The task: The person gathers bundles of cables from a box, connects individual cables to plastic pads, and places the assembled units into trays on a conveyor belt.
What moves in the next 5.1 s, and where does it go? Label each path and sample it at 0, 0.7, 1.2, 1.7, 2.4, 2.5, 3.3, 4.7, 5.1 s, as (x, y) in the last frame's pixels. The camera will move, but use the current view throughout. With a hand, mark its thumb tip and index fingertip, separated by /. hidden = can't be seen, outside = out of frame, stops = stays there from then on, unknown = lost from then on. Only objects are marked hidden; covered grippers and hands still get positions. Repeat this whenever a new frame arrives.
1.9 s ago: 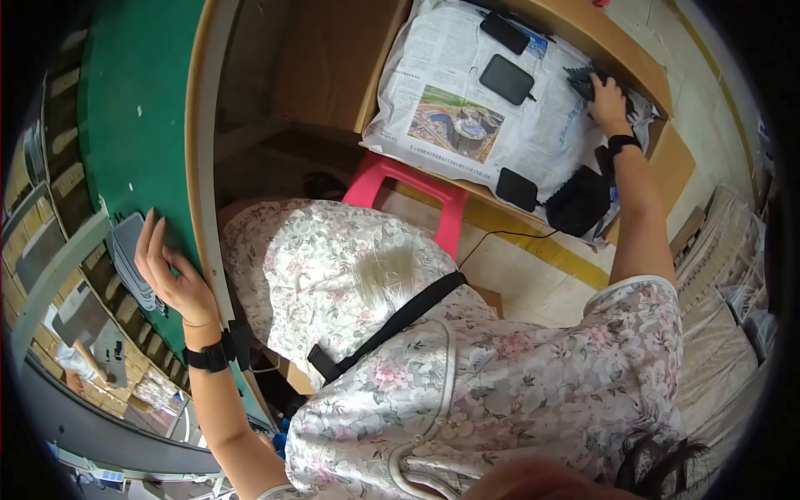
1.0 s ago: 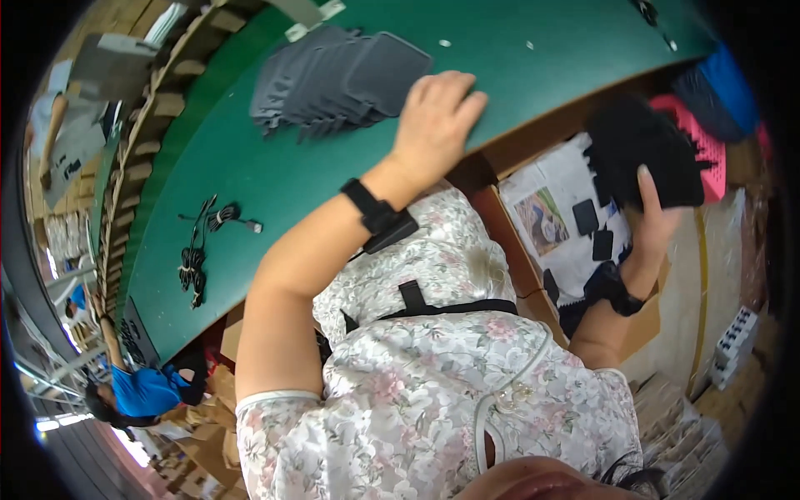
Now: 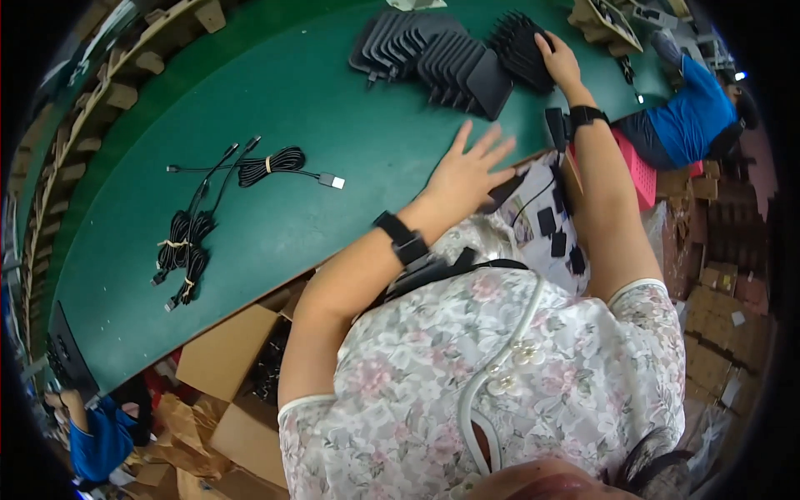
stack of black plastic pads: (522, 52) (497, 62) (502, 53) (530, 49) (605, 63) stops
black plastic pad: hidden hidden hidden (549, 30) (464, 69) (463, 79) outside hidden hidden
coiled black USB cable: (271, 165) (271, 165) (271, 165) (271, 165) (271, 165) (271, 165) (271, 165) (342, 238) (318, 186)
left hand: (493, 190)/(514, 173) (467, 183)/(485, 175) (426, 167)/(441, 155) (431, 162)/(446, 140) (417, 77)/(426, 82) (419, 79)/(427, 85) (326, 226)/(299, 206) (319, 279)/(298, 265) (330, 173)/(319, 148)
right hand: (533, 39)/(546, 33) (533, 33)/(537, 32) (541, 39)/(538, 38) (552, 25)/(553, 20) (511, 20)/(473, 32) (500, 27)/(465, 40) unknown

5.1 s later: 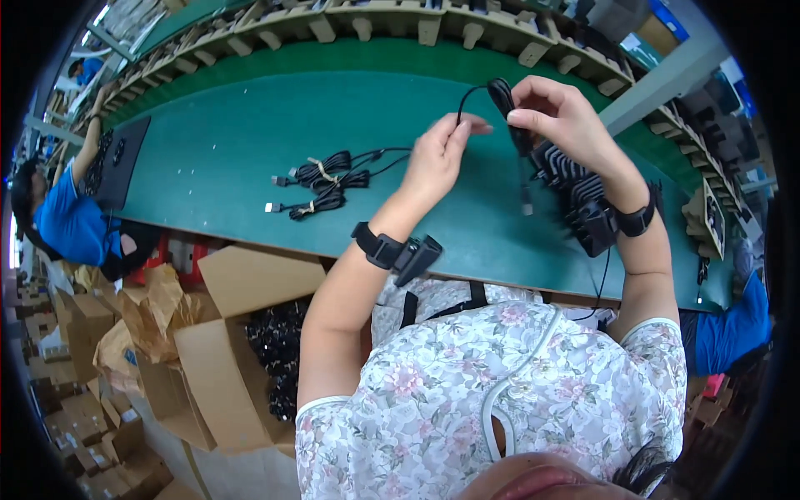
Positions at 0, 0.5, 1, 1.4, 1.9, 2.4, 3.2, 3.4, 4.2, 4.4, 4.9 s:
black plastic pad: hidden hidden hidden hidden hidden hidden (588, 224) (584, 216) (504, 151) (507, 132) (638, 58)
coiled black USB cable: (510, 112) (507, 137) (622, 9) (632, 14) hidden hidden hidden hidden hidden hidden hidden
coiled black USB cable: (319, 204) (319, 204) (319, 204) (319, 204) (319, 204) (319, 204) (339, 173) (426, 150) (396, 160) stops
coiled black USB cable: (344, 180) (344, 180) (344, 180) (344, 180) (344, 180) (344, 180) (372, 156) (456, 134) (446, 136) stops
coiled black USB cable: (322, 167) (322, 167) (322, 167) (322, 167) (322, 167) (322, 167) (354, 147) (439, 123) (426, 122) stops
left hand: (477, 134)/(479, 115) (475, 149)/(476, 149) (382, 163)/(368, 144) (377, 169)/(369, 152) (377, 167)/(369, 152) (377, 157)/(370, 147) (336, 181)/(324, 152) (410, 164)/(403, 133) (485, 151)/(480, 140) (480, 143)/(472, 119) (399, 192)/(391, 166)
right hand: (510, 133)/(505, 114) (528, 146)/(519, 126) (618, 29)/(622, 37) (626, 39)/(629, 44) (615, 46)/(622, 45) (611, 52)/(611, 47) (593, 247)/(598, 196) (587, 230)/(598, 192) (536, 122)/(529, 128) (525, 105)/(521, 97) (643, 36)/(645, 36)

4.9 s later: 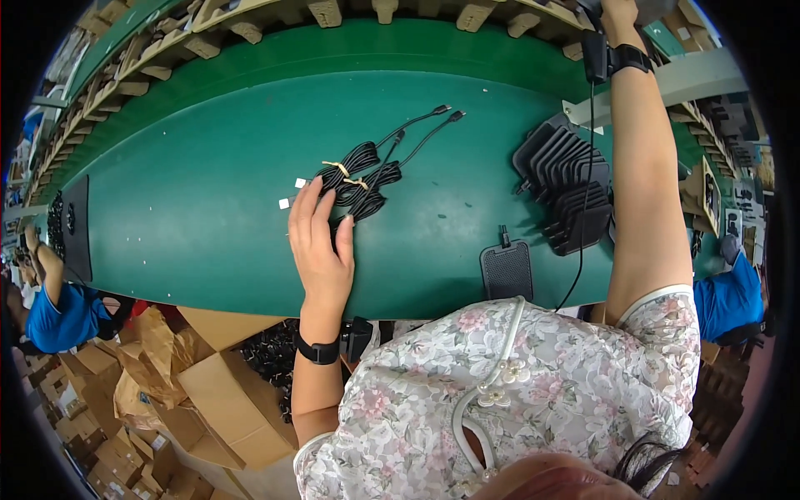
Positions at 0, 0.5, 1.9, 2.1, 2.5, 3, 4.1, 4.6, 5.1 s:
black plastic pad: (506, 270) (506, 270) (506, 270) (506, 270) (506, 270) (506, 270) (466, 243) (455, 227) (534, 9)
coiled black USB cable: (364, 206) (364, 206) outside outside hidden hidden hidden hidden hidden
left hand: (345, 214)/(330, 190) (350, 209)/(341, 192) (383, 168)/(353, 140) (352, 173)/(322, 153) (346, 184)/(323, 168) (351, 175)/(327, 158) (341, 179)/(332, 154) (334, 178)/(331, 156) (339, 186)/(334, 163)
right hand: outside outside (535, 1)/outside outside outside outside (508, 251)/(460, 210) (484, 243)/(448, 206) outside

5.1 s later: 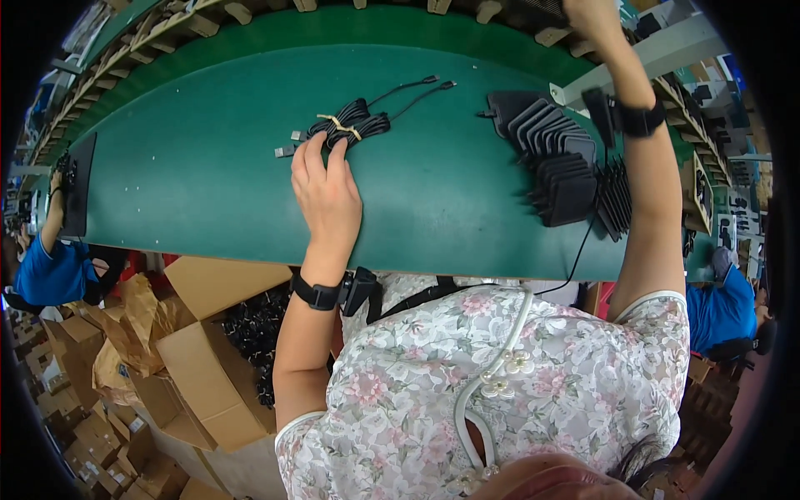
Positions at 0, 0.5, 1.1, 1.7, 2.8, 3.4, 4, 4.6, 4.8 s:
black plastic pad: (545, 10) outside hidden hidden hidden hidden hidden hidden hidden
coiled black USB cable: (364, 129) (364, 129) (364, 129) (321, 141) (422, 103) outside outside hidden hidden
coiled black USB cable: (341, 120) (341, 120) (341, 120) (341, 120) (341, 120) (363, 145) stops
left hand: (343, 165)/(341, 141) (349, 181)/(343, 161) (345, 178)/(352, 147) (308, 144)/(272, 126) (407, 140)/(410, 135) (358, 163)/(345, 150) (351, 168)/(343, 157) (355, 167)/(351, 159) (355, 172)/(351, 164)
right hand: outside outside outside (370, 134)/(364, 108) (460, 127)/(449, 94) outside outside outside outside

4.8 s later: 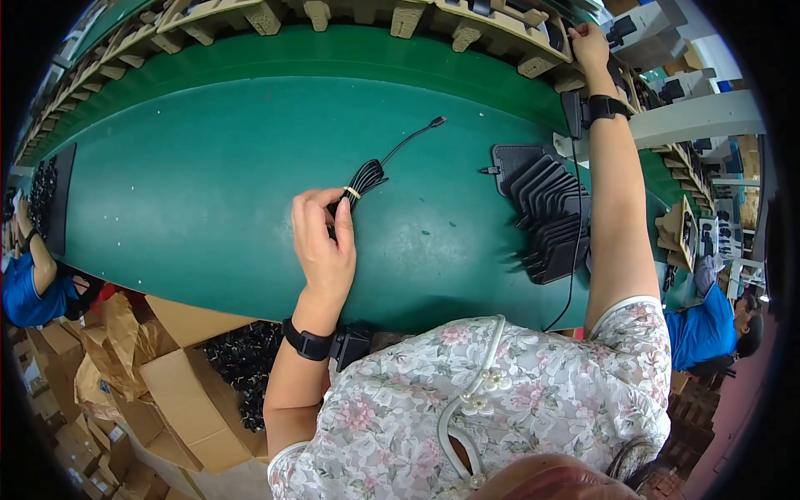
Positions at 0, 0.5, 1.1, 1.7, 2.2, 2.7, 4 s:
black plastic pad: (512, 161) (512, 161) (473, 128) (428, 110) (458, 83) (569, 23) (557, 29)
coiled black USB cable: (358, 187) (370, 174) (343, 144) (346, 143) (360, 158) (367, 172) (373, 160)
left hand: (345, 202)/(342, 194) (353, 186)/(345, 176) (339, 167)/(334, 143) (349, 161)/(338, 140) (367, 177)/(345, 149) (368, 196)/(347, 169) (374, 172)/(358, 152)
right hand: (570, 28)/(580, 28) (564, 47)/(578, 38) (457, 115)/(457, 98) (451, 119)/(439, 77) (459, 82)/(466, 49) (582, 18)/(596, 20) (552, 45)/(557, 41)

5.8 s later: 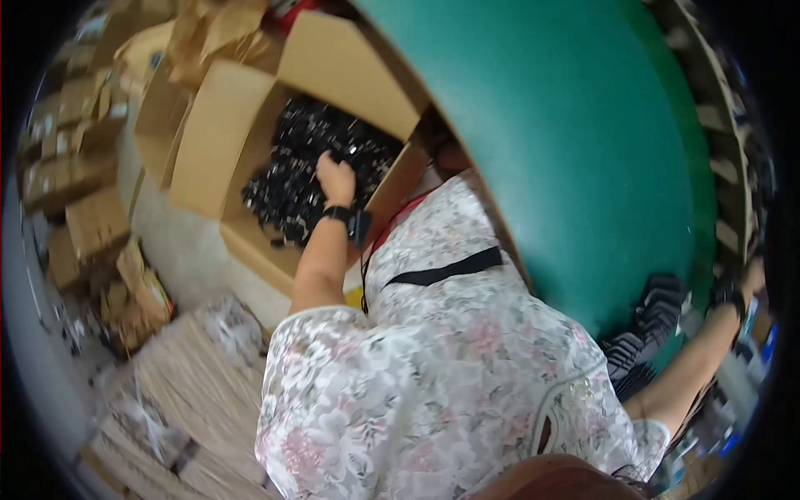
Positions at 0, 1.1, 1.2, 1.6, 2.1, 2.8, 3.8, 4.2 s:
bunch of coiled black cables: hidden hidden hidden hidden hidden (311, 126) (286, 170) (208, 201)
left hand: (320, 173)/(308, 164) (312, 192)/(296, 188) (302, 177)/(287, 171) (297, 119)/(292, 108) (304, 101)/(301, 96) (325, 157)/(329, 127) (297, 180)/(275, 171) (190, 211)/(188, 205)
right hand: (739, 215)/(739, 192) (749, 237)/(754, 233) (746, 257)/(752, 253) (747, 246)/(753, 230) (659, 121)/(646, 89) (666, 134)/(654, 100) (631, 87)/(611, 56) (611, 62)/(597, 30)

